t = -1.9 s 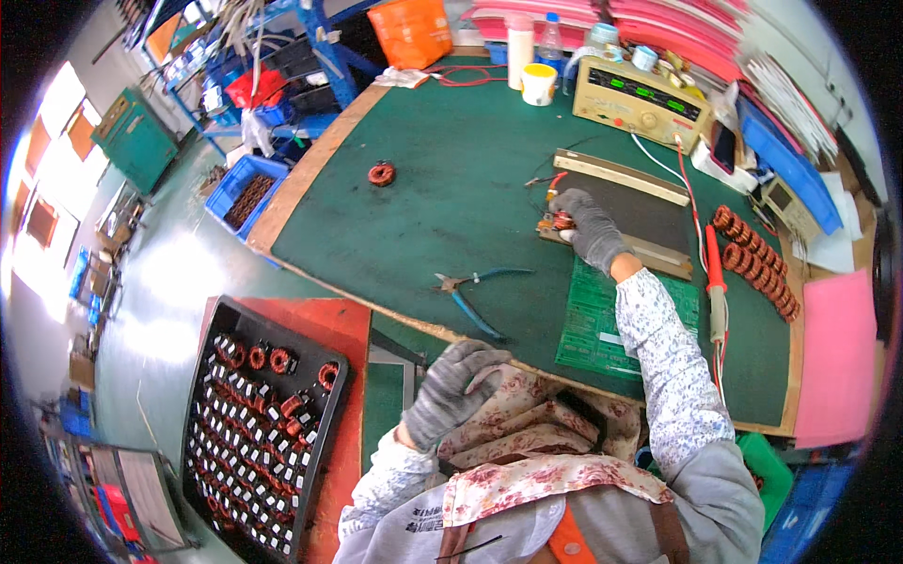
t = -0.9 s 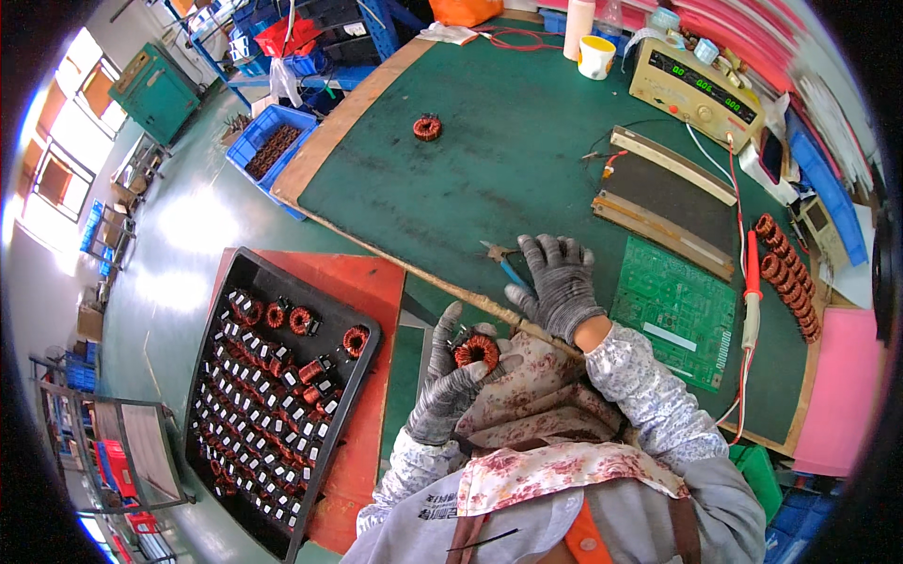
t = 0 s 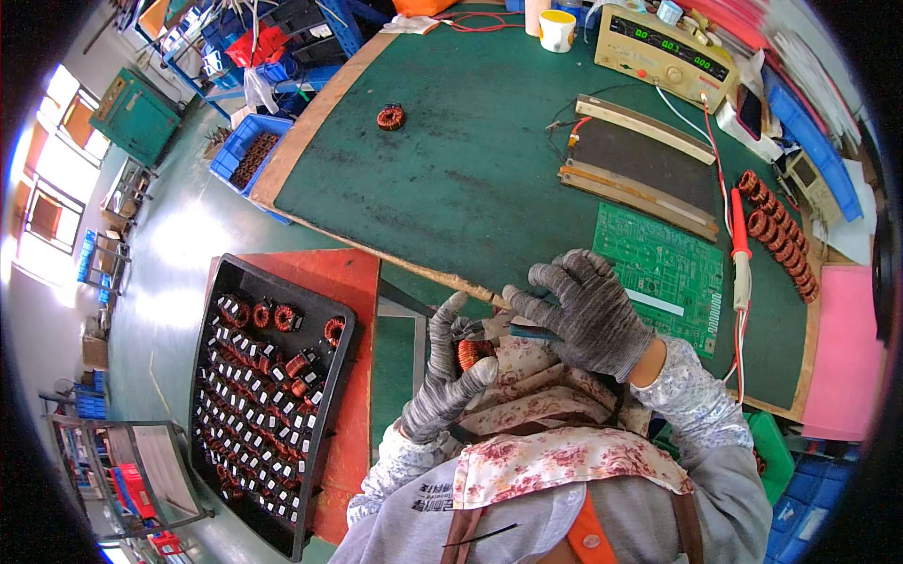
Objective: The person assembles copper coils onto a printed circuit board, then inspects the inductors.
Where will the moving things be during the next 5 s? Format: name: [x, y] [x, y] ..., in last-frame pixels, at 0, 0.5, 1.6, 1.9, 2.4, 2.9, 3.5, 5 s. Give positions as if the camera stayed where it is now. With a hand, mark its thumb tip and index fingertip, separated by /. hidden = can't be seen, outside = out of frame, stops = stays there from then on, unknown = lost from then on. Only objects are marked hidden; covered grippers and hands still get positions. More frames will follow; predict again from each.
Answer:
blue-handled cutting pliers: [525, 330] [534, 340] [546, 308] [532, 335] [533, 233] [541, 228] stops
copper toroidal coil: [476, 354] [487, 359] [489, 354] [481, 355] [474, 338] [520, 310] [597, 178] [584, 160]
copper toroidal coil: [334, 331] [334, 331] [334, 331] [334, 331] [334, 331] [334, 331] [331, 339] [635, 189]
left hand: [494, 369]/[456, 295] [509, 365]/[474, 295] [505, 355]/[494, 297] [479, 343]/[490, 293] [454, 323]/[473, 282] [531, 325]/[516, 262] [334, 349]/[326, 324] [290, 324]/[274, 302]
right hand: [543, 324]/[512, 298] [558, 346]/[535, 315] [552, 357]/[533, 312] [545, 340]/[537, 297] [528, 258]/[538, 207] [540, 288]/[508, 270] [591, 194]/[592, 145] [619, 206]/[633, 161]

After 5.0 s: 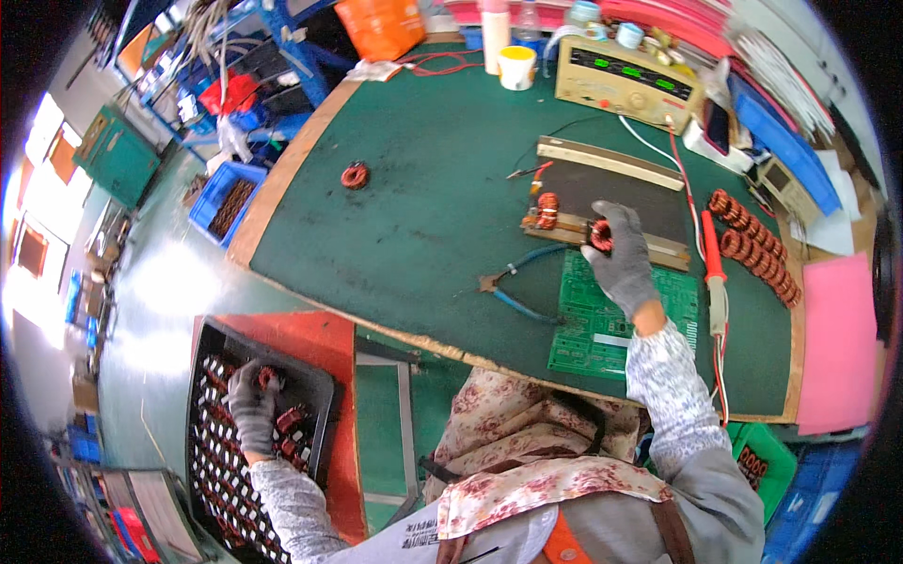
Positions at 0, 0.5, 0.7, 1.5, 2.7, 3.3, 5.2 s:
copper toroidal coil: [601, 235] [568, 216] stops
copper toroidal coil: [268, 376] [271, 373] [269, 375] [554, 317] [589, 220] stops
copper toroidal coil: hidden hidden hidden hidden [422, 402] [610, 231] [607, 225]
left hand: [277, 385]/[260, 364] [293, 378]/[277, 359] [286, 374]/[273, 362] [316, 370]/[297, 339] [452, 400]/[425, 377] [379, 378]/[370, 361] [257, 369]/[243, 341]
right hand: [587, 253]/[598, 206] [567, 239]/[572, 188] [571, 261]/[586, 217] [563, 335]/[550, 291] [447, 365]/[424, 340] [597, 243]/[606, 195] [616, 279]/[617, 256]

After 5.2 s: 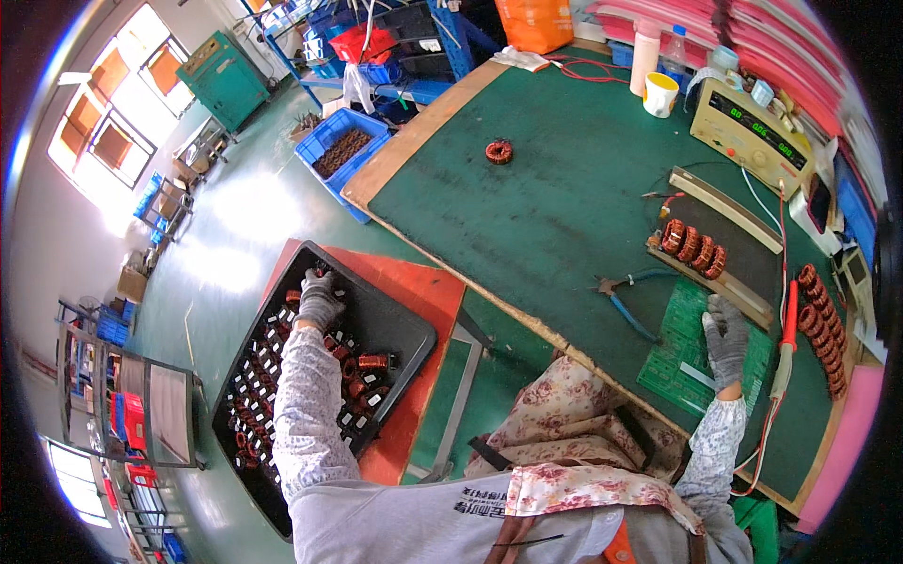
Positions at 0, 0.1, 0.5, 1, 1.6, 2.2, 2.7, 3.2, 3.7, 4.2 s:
copper toroidal coil: hidden hidden [338, 286] [634, 361] [719, 273] [727, 270] stops
copper toroidal coil: hidden hidden [328, 278] [628, 352] [632, 338] [742, 298] [738, 279] stops
left hand: [334, 307]/[328, 277] [335, 294]/[328, 279] [337, 297]/[329, 277] [617, 378]/[635, 336] [615, 356]/[618, 320] [624, 363]/[635, 330] [535, 362]/[542, 340] [325, 294]/[308, 273] [342, 296]/[329, 271] [335, 284]/[329, 270]
right hand: [704, 317]/[711, 297] [703, 317]/[708, 297] [706, 323]/[713, 303] [639, 344]/[615, 303] [705, 293]/[725, 249] [722, 305]/[738, 272] [731, 306]/[755, 263] [734, 327]/[751, 294] [696, 328]/[711, 301] [643, 367]/[646, 338]

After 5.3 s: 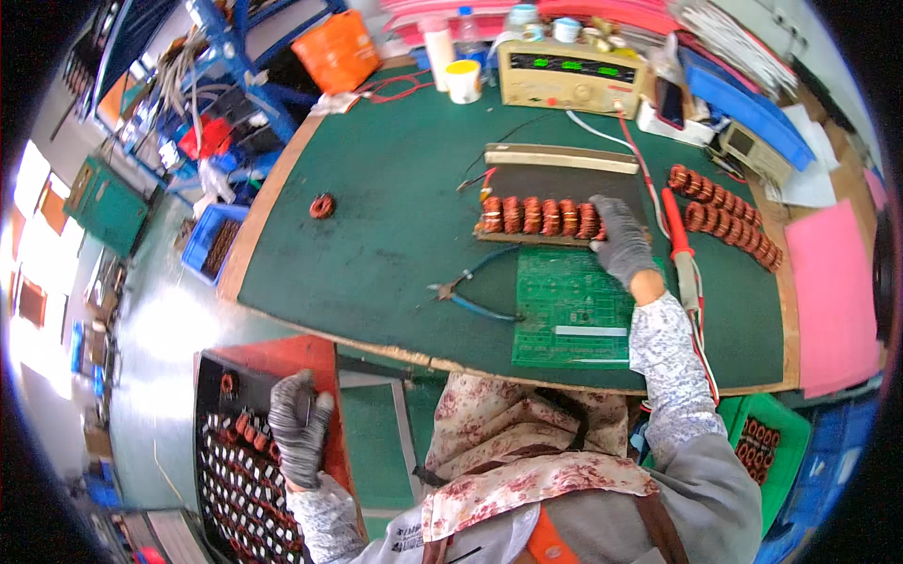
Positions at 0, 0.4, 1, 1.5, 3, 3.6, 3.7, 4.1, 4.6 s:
blue-handled cutting pliers: [463, 290] [463, 290] [463, 290] [463, 290] [456, 376] [450, 326] [460, 306] [470, 296] [470, 296]
copper toroidal coil: [601, 226] [611, 222] [616, 226] [507, 347] [428, 407] [416, 404] [421, 403] [442, 396] [625, 258]
left hand: [326, 401]/[308, 381] [301, 429]/[287, 414] [299, 421]/[289, 410] [496, 388]/[478, 338] [421, 405]/[443, 376] [403, 400]/[430, 378] [393, 398]/[437, 380] [474, 412]/[446, 365] [489, 396]/[480, 355]
right hand: [600, 244]/[598, 200] [620, 246]/[621, 196] [608, 246]/[617, 203] [507, 365]/[496, 329] [486, 382]/[452, 340] [456, 353]/[463, 312] [465, 335]/[470, 286] [460, 378]/[442, 346] [615, 258]/[612, 244]

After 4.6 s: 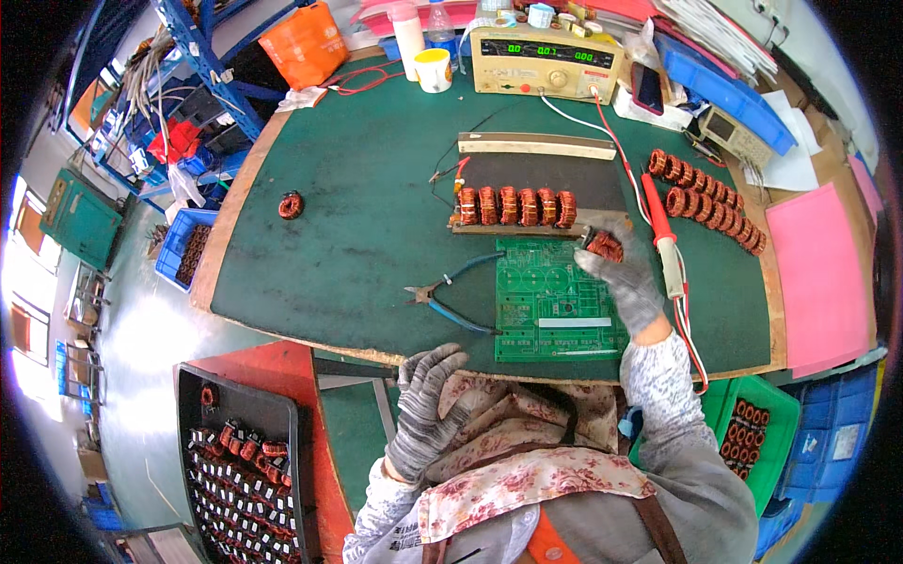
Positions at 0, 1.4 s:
copper toroidal coil: [604, 247] [584, 207]
left hand: [472, 396]/[458, 355] [286, 431]/[275, 425]
right hand: [593, 246]/[589, 232] [581, 247]/[572, 218]

